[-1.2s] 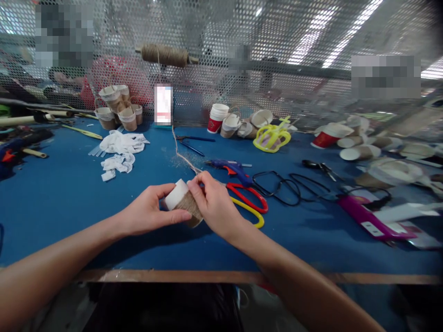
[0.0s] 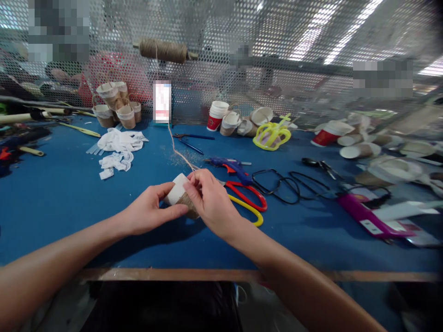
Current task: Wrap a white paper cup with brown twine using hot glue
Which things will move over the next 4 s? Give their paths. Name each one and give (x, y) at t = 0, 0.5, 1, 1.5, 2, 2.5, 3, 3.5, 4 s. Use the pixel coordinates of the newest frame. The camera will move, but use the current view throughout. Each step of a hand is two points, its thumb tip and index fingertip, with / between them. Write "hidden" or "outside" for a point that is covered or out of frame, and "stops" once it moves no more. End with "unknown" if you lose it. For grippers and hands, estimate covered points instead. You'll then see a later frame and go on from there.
twine-wrapped white paper cup: (183, 196) (187, 192) (183, 187) stops
blue hot glue gun: (234, 167) (234, 167) (233, 167) (245, 144) (225, 176) (220, 184) (220, 187) (218, 189) (223, 184)
brown twine strand: (176, 152) (163, 150) stops
left hand: (187, 206)/(186, 203) (182, 199)/(183, 200) (177, 194)/(178, 197) (176, 192)/(175, 196) (177, 189)/(178, 190) (176, 189)/(178, 189) (176, 190)/(178, 191) (175, 191)/(176, 192) (175, 194)/(177, 194)
right hand: (187, 183)/(190, 188) (196, 175)/(199, 172) (240, 156)/(239, 168) (227, 153)/(231, 159) (213, 189)/(227, 200) (213, 193)/(211, 192) (213, 196)/(219, 205) (213, 198)/(216, 204) (216, 194)/(216, 198)

